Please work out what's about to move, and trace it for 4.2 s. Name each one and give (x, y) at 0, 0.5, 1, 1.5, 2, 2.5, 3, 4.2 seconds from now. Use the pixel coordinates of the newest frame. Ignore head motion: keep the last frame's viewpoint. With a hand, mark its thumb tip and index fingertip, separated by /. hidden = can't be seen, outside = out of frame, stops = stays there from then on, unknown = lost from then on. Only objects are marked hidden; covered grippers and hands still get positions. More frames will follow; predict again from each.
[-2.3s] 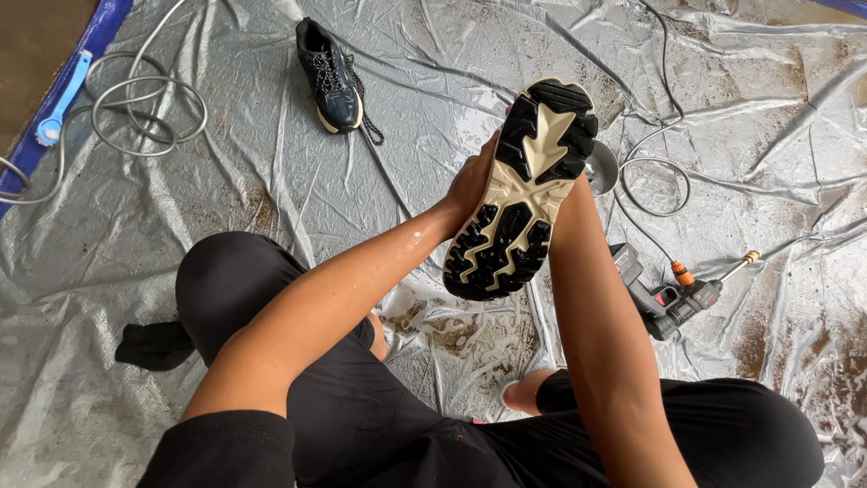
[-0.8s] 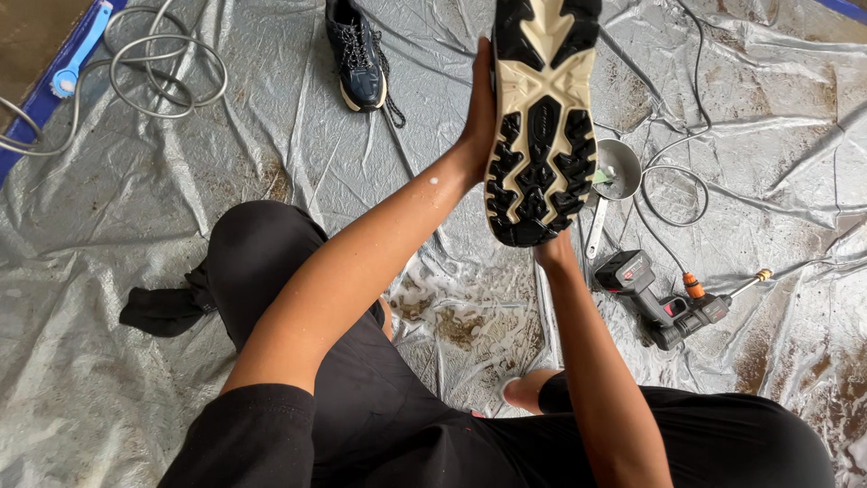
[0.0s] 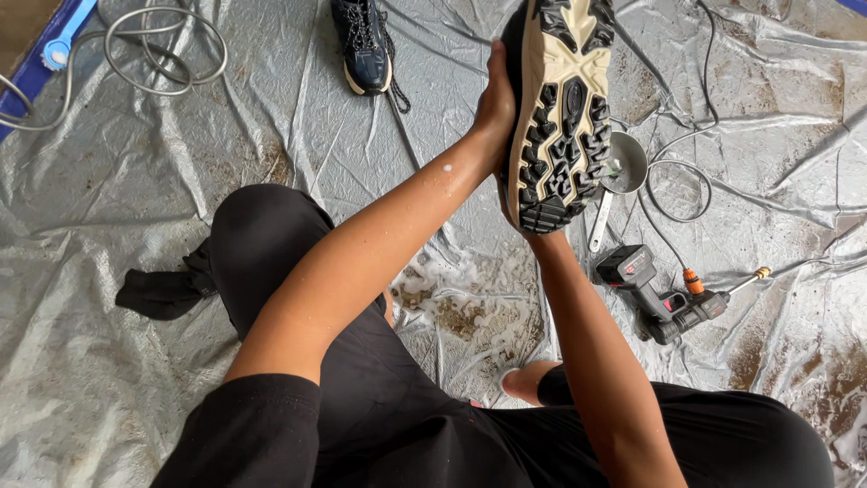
unlaced dark sneaker with cream sole: (558, 98) (571, 80) (562, 92) (555, 88) (542, 90) (579, 167) (524, 147) (547, 86)
left hand: (497, 50)/(533, 77) (490, 53)/(532, 84) (499, 12)/(553, 25) (493, 23)/(516, 89) (536, 16)/(508, 91) (534, 116)/(521, 49) (513, 169)/(500, 177) (438, 117)/(435, 111)
right hand: (510, 168)/(510, 134) (525, 176)/(529, 143) (491, 167)/(511, 117) (502, 164)/(525, 119) (567, 198)/(596, 144) (660, 167)/(601, 193) (534, 210)/(527, 210) (525, 219)/(517, 226)

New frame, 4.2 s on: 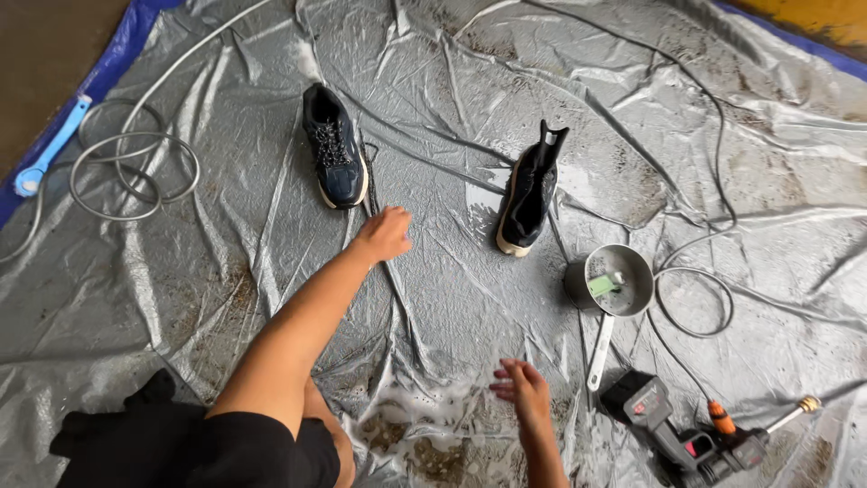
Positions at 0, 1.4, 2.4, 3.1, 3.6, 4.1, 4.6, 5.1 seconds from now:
black shoelace: (371, 183) (568, 264) (504, 273) (583, 244) (576, 301) (604, 316) (555, 312) (657, 225)
left hand: (409, 245)/(406, 239) (493, 381)/(477, 382) (580, 401)/(567, 406) (568, 422)/(548, 413) (611, 470)/(614, 465) (602, 485)/(612, 467) outside/(618, 455) (518, 354)/(497, 361)
right hand: (506, 370)/(498, 373) (671, 401)/(677, 389) (611, 431)/(618, 365) (676, 444)/(678, 456) outside/(795, 481) outside outside outside

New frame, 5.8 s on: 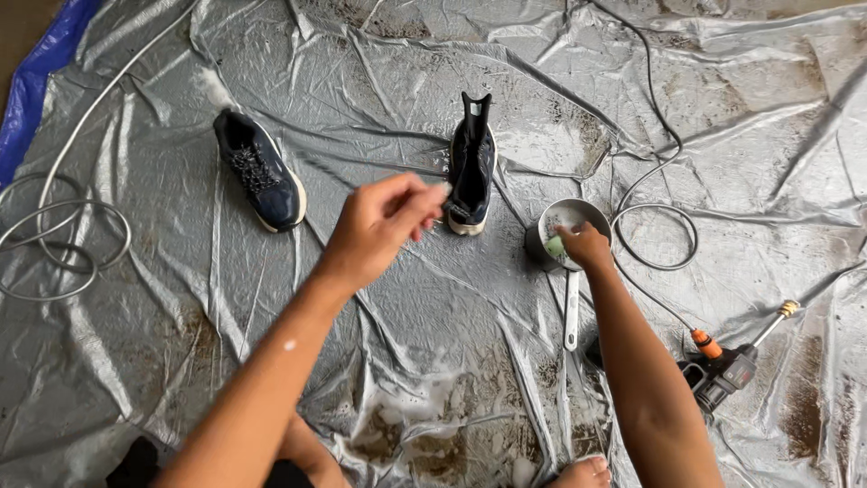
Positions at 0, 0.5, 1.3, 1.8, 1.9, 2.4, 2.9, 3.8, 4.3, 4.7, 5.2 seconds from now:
black shoelace: (403, 280) (408, 282) (401, 288) (405, 293) (415, 274) (409, 279) (411, 284) (411, 285) (401, 301) (401, 305) (411, 295)
small green scrub brush: (555, 245) (573, 244) (420, 254) (439, 243) (399, 289) (378, 339) (388, 319) (391, 319) (427, 266) (416, 284) (444, 247)
left hand: (443, 204)/(439, 226) (377, 344)/(376, 342) (378, 338)/(374, 340) (378, 349)/(374, 350) (380, 348)/(376, 348) (378, 350)/(373, 349) (379, 352)/(376, 352) stops
right hand: (549, 227)/(569, 235) (573, 251)/(598, 236) (427, 270)/(424, 256) (445, 257)/(447, 245) (426, 300)/(426, 290) (392, 357)/(391, 349) (408, 329)/(411, 324) (419, 333)/(413, 327) (445, 279)/(446, 273) (436, 302)/(436, 301) (454, 265)/(461, 258)

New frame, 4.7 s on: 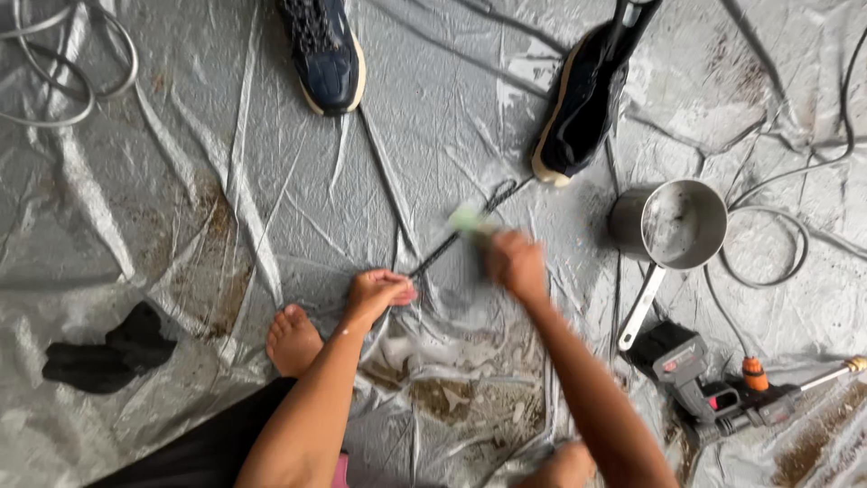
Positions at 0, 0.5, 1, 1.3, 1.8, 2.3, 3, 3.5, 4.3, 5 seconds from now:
black shoelace: (450, 241) (464, 233) (465, 230) (451, 243) (466, 231) (472, 230) (479, 225) (480, 226) (473, 237) (482, 237)
small green scrub brush: (473, 222) (523, 191) (531, 186) (471, 228) (520, 192) (535, 189) (426, 269) (465, 236) (581, 200) (681, 235)
right hand: (492, 251)/(491, 249) (528, 217)/(539, 210) (536, 207)/(536, 195) (487, 254)/(486, 246) (525, 217)/(536, 212) (536, 210)/(540, 197) (447, 295)/(443, 293) (480, 267)/(484, 261) (580, 226)/(589, 211) (673, 259)/(687, 259)

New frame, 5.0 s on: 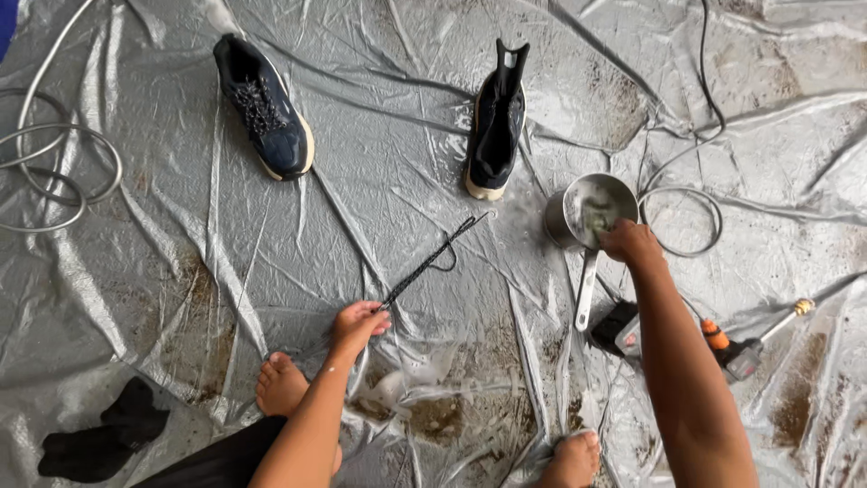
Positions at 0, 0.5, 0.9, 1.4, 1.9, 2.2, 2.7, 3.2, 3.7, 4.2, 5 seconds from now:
black shoelace: (433, 256) (425, 281) (394, 360) (437, 292) (435, 294) (438, 296) (428, 309) (447, 284) (449, 279) (444, 285) (435, 283)
small green scrub brush: (599, 221) (459, 257) (439, 295) (481, 256) (457, 273) (467, 258) (448, 302) (489, 253) (606, 219) (582, 208) (397, 314)
left hand: (393, 317)/(385, 308) (423, 286)/(427, 279) (420, 331)/(428, 313) (436, 326)/(449, 335) (435, 320)/(440, 324) (438, 325)/(440, 327) (437, 341)/(438, 335) (433, 323)/(438, 333) (418, 329)/(424, 336) (412, 328)/(414, 336) (401, 327)/(400, 341)
right hand: (597, 241)/(612, 240) (457, 301)/(461, 279) (417, 339)/(431, 348) (454, 288)/(462, 294) (430, 287)/(447, 305) (447, 288)/(448, 281) (423, 317)/(435, 334) (466, 271)/(473, 266) (602, 233)/(618, 229) (581, 225)/(605, 217) (400, 339)/(401, 321)

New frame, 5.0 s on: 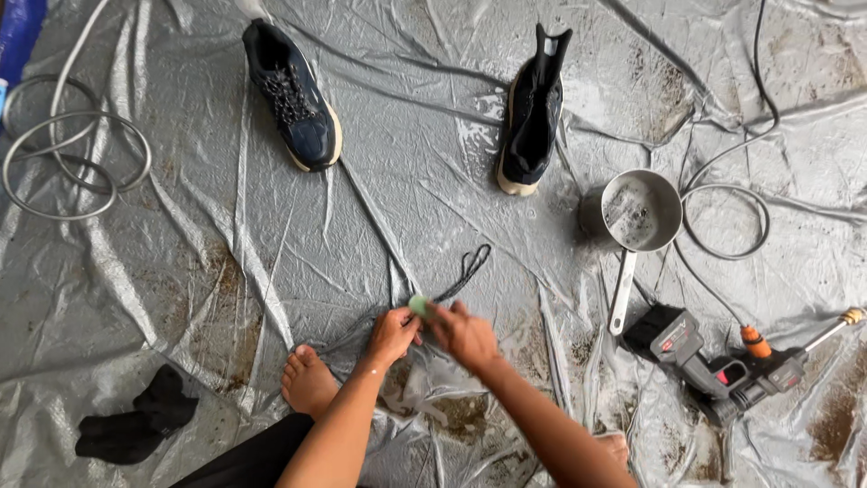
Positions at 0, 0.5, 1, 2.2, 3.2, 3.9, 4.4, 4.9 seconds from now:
black shoelace: (463, 277) (454, 273) (448, 279) (458, 270) (444, 278) (454, 267) (454, 267) (441, 281)
small green scrub brush: (424, 308) (446, 270) (482, 245) (422, 299) (485, 245) (415, 305) (431, 288) (475, 251)
right hand: (427, 333)/(428, 315) (456, 285)/(452, 269) (491, 260)/(502, 251) (433, 319)/(440, 307) (485, 258)/(497, 245) (420, 324)/(430, 313) (440, 311)/(444, 294) (475, 266)/(490, 254)

